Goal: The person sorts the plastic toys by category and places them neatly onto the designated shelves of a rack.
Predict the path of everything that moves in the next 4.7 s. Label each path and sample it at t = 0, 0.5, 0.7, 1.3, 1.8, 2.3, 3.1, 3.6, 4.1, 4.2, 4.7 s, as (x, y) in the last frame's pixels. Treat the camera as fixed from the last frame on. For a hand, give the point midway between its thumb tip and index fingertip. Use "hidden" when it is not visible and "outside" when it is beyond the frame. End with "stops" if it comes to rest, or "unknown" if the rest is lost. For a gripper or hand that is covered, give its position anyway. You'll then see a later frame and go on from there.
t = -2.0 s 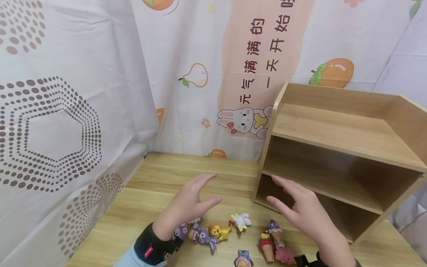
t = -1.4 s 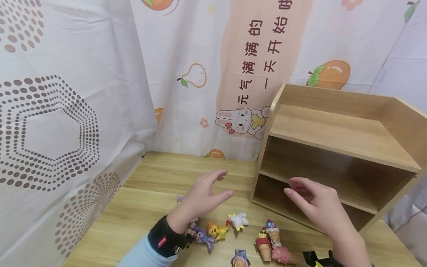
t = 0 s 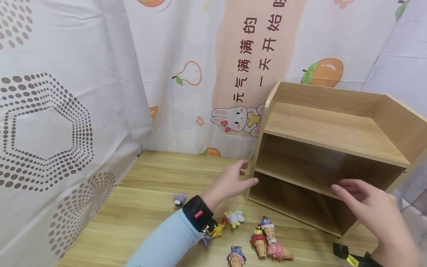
wooden three-tier shelf rack: (328, 158) (328, 158) (328, 158) (328, 158) (328, 158) (328, 157) (329, 159) (323, 158) (313, 156) (310, 156) (296, 155)
left hand: (258, 172) (260, 169) (260, 169) (262, 167) (262, 167) (259, 172) (259, 172) (254, 171) (247, 172) (246, 172) (235, 173)
right hand: (344, 188) (368, 193) (380, 196) (396, 191) (379, 191) (382, 195) (383, 198) (376, 197) (363, 194) (361, 193) (344, 190)

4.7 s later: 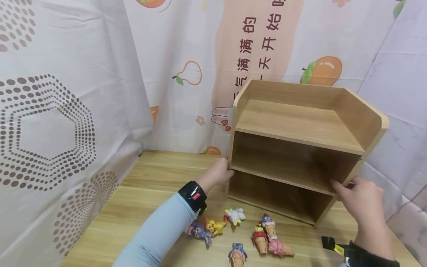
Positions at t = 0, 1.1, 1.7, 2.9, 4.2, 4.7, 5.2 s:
wooden three-tier shelf rack: (296, 153) (268, 149) (253, 146) (242, 146) (242, 142) stops
left hand: (236, 172) (215, 171) (204, 170) (195, 174) (197, 169) (196, 167) (194, 166)
right hand: (344, 187) (313, 175) (299, 170) (288, 168) (289, 161) (290, 165) (290, 168)

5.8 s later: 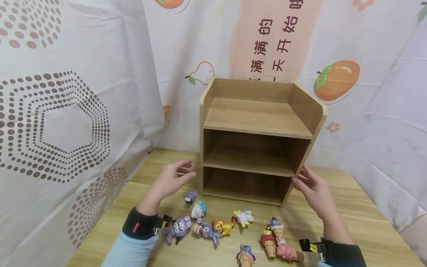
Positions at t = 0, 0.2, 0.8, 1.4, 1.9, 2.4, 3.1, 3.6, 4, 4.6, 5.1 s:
large purple Kuromi figure with bunny ears: (179, 228) (179, 228) (179, 228) (179, 228) (179, 227) (180, 226) (181, 223) (183, 219) (183, 213) (187, 195) (189, 183)
left hand: (197, 168) (192, 169) (191, 201) (186, 220) (183, 223) (183, 227) (187, 225) (188, 222) (188, 217) (191, 200) (195, 183)

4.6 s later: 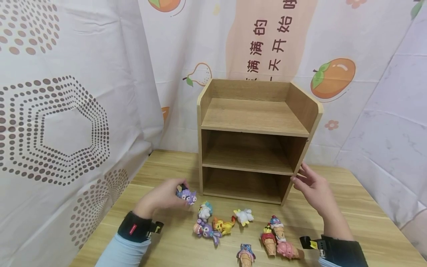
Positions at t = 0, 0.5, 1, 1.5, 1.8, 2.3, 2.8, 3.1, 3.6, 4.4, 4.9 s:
large purple Kuromi figure with bunny ears: (186, 195) (189, 183) (192, 178) (197, 172) (202, 164) (210, 150) (216, 132) (219, 121) (219, 113) (217, 110) (217, 109)
left hand: (190, 200) (194, 183) (195, 179) (201, 173) (204, 163) (212, 147) (219, 129) (224, 116) (228, 110) (226, 104) (225, 104)

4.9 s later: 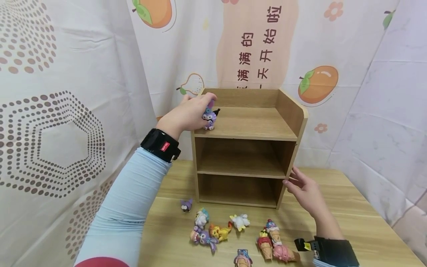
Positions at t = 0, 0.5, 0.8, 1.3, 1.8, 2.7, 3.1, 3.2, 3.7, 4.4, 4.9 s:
left hand: (216, 112) (218, 111) (221, 111) (219, 108) (210, 106) (197, 151) (196, 166) (195, 168) (191, 177) (193, 192) (194, 197)

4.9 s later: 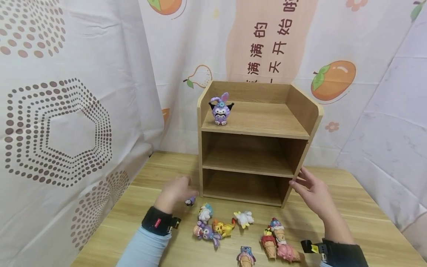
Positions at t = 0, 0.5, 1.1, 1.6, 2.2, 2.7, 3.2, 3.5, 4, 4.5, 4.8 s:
small purple Kuromi figure: (191, 200) (190, 202) (194, 197) (193, 197) (193, 196) (194, 191) (197, 189) (198, 187) (202, 184) (206, 182) (207, 181)
left hand: (198, 191) (197, 196) (195, 201) (195, 202) (194, 204) (197, 198) (202, 193) (203, 191) (208, 188) (211, 185) (212, 184)

